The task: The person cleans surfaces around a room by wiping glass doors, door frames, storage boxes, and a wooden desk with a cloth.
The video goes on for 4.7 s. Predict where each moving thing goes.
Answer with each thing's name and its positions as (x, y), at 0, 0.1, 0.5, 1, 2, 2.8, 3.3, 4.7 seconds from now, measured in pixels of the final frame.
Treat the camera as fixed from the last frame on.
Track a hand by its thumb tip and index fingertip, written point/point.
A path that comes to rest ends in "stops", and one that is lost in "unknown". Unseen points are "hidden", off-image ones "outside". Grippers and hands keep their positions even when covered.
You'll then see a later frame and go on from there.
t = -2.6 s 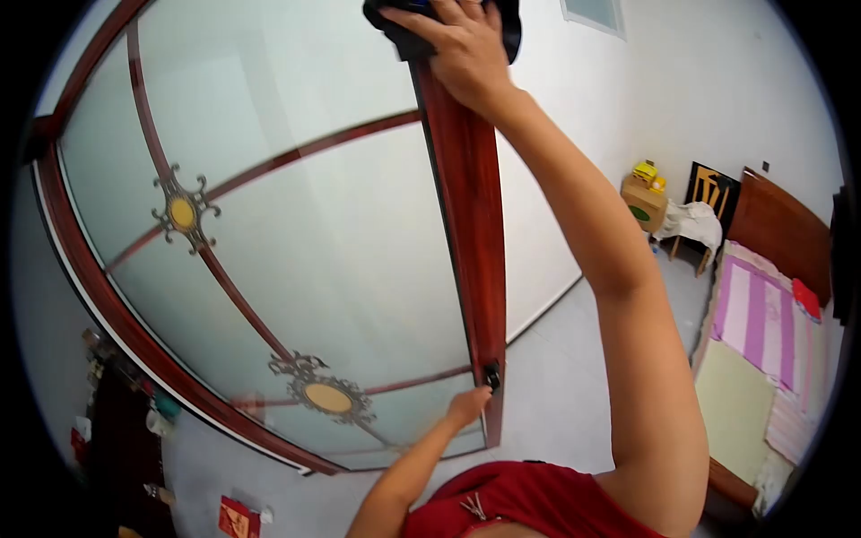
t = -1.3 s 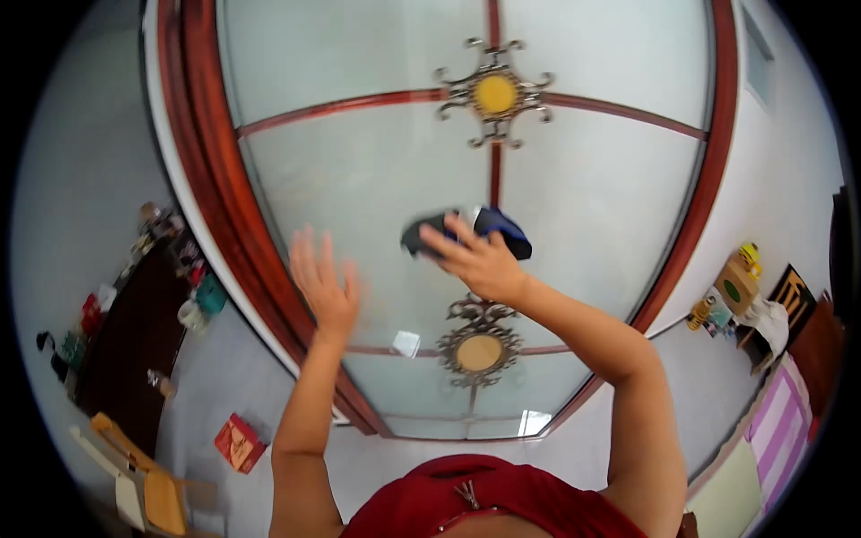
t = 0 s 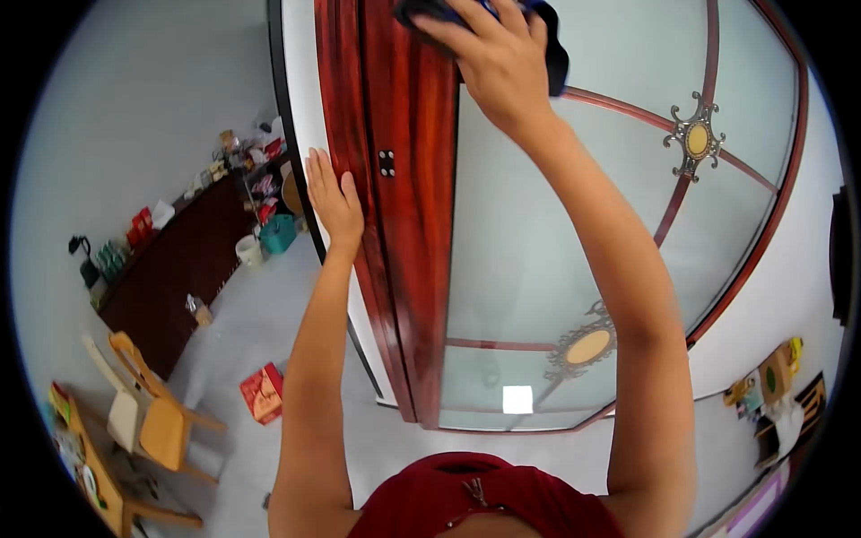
dark blue-black cleaning cloth: (487, 32) (463, 22) (413, 200) (432, 219) (466, 254) (576, 349) (600, 384) hidden
frosted glass door with red wood frame: (632, 242) (632, 240) (595, 288) stops
left hand: (346, 176)/(322, 152) (346, 169)/(324, 145) (367, 175)/(332, 146) unknown
right hand: (456, 53)/(429, 41) (439, 33)/(406, 18) (411, 226)/(386, 224) unknown

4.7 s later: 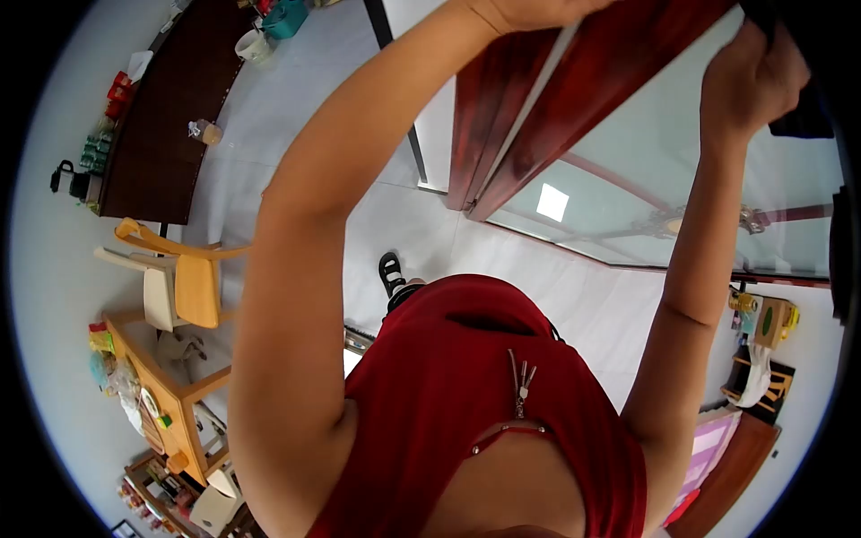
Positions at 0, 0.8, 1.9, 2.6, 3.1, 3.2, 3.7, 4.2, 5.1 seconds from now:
dark blue-black cleaning cloth: hidden (569, 7) (392, 44) outside outside outside outside outside hidden

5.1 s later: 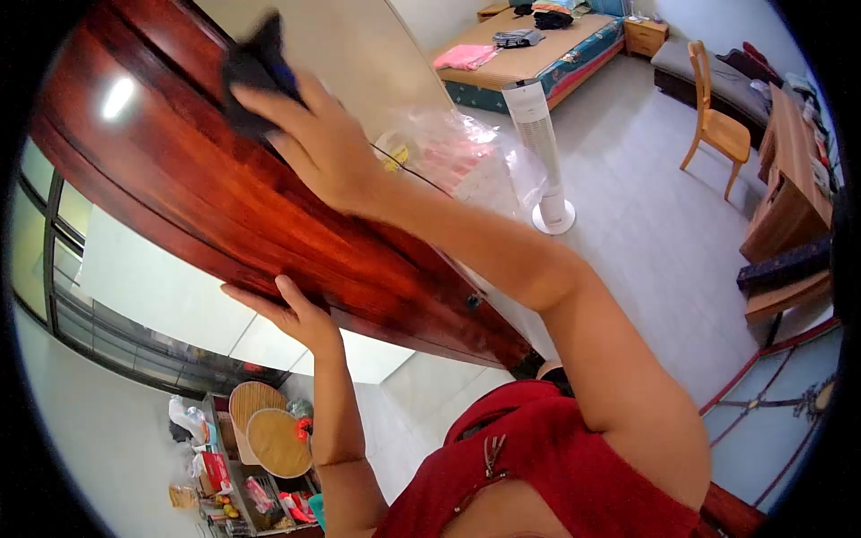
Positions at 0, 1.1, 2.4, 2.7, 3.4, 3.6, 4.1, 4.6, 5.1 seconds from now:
dark blue-black cleaning cloth: (258, 81) (365, 108) hidden hidden (337, 188) (420, 235) (426, 234) (499, 309) (480, 290)
left hand: (276, 278)/(225, 281) (274, 277)/(231, 300) unknown
right hand: (276, 148)/(246, 107) (338, 127)/(338, 124) unknown

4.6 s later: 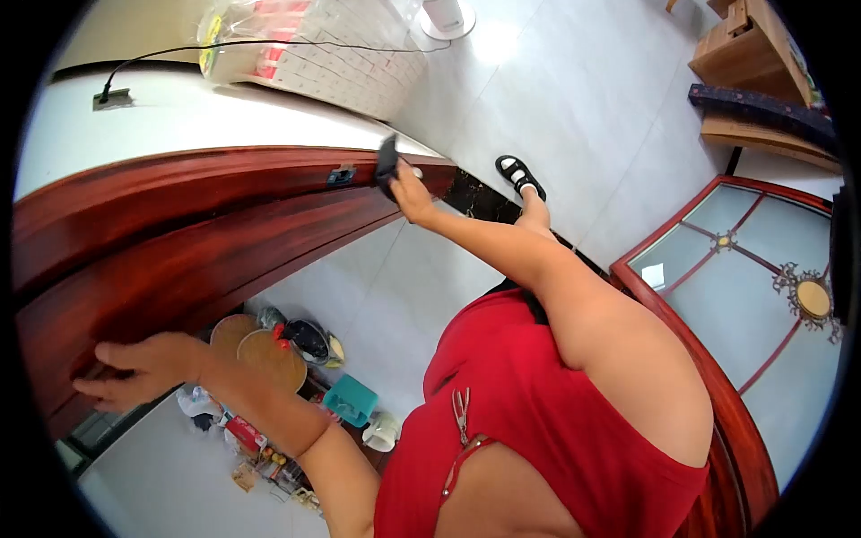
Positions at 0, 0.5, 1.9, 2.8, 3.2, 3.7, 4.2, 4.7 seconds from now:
dark blue-black cleaning cloth: (387, 165) (344, 160) (453, 36) (722, 42) hidden hidden hidden hidden
right hand: (387, 181)/(385, 154) (349, 182)/(343, 150) (452, 6)/(436, 6) (732, 36)/(731, 40) unknown

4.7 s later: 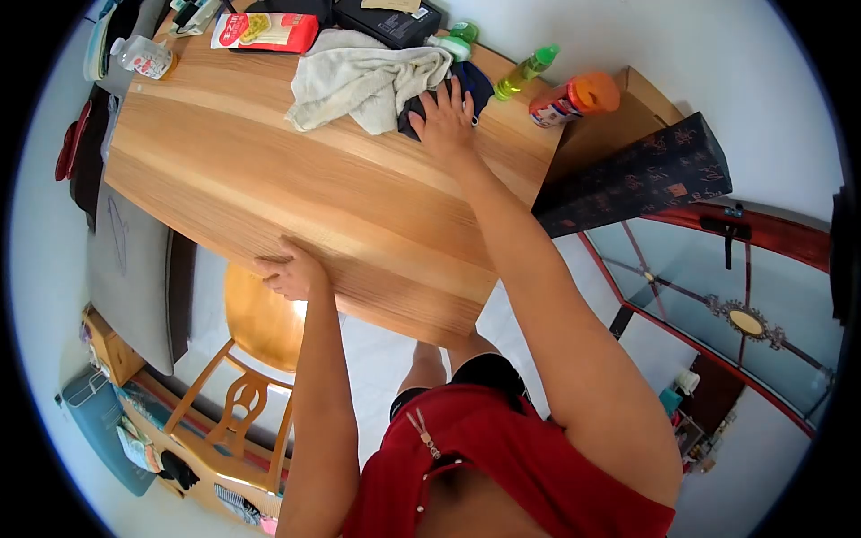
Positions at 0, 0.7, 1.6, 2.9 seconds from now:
dark blue-black cleaning cloth: (451, 97) (503, 157) (336, 186) (414, 224)
off-white towel: (361, 85) (361, 85) (361, 85) (374, 104)
right hand: (412, 119)/(424, 97) (477, 181)/(482, 149) (331, 231)/(312, 206) (376, 107)/(369, 76)

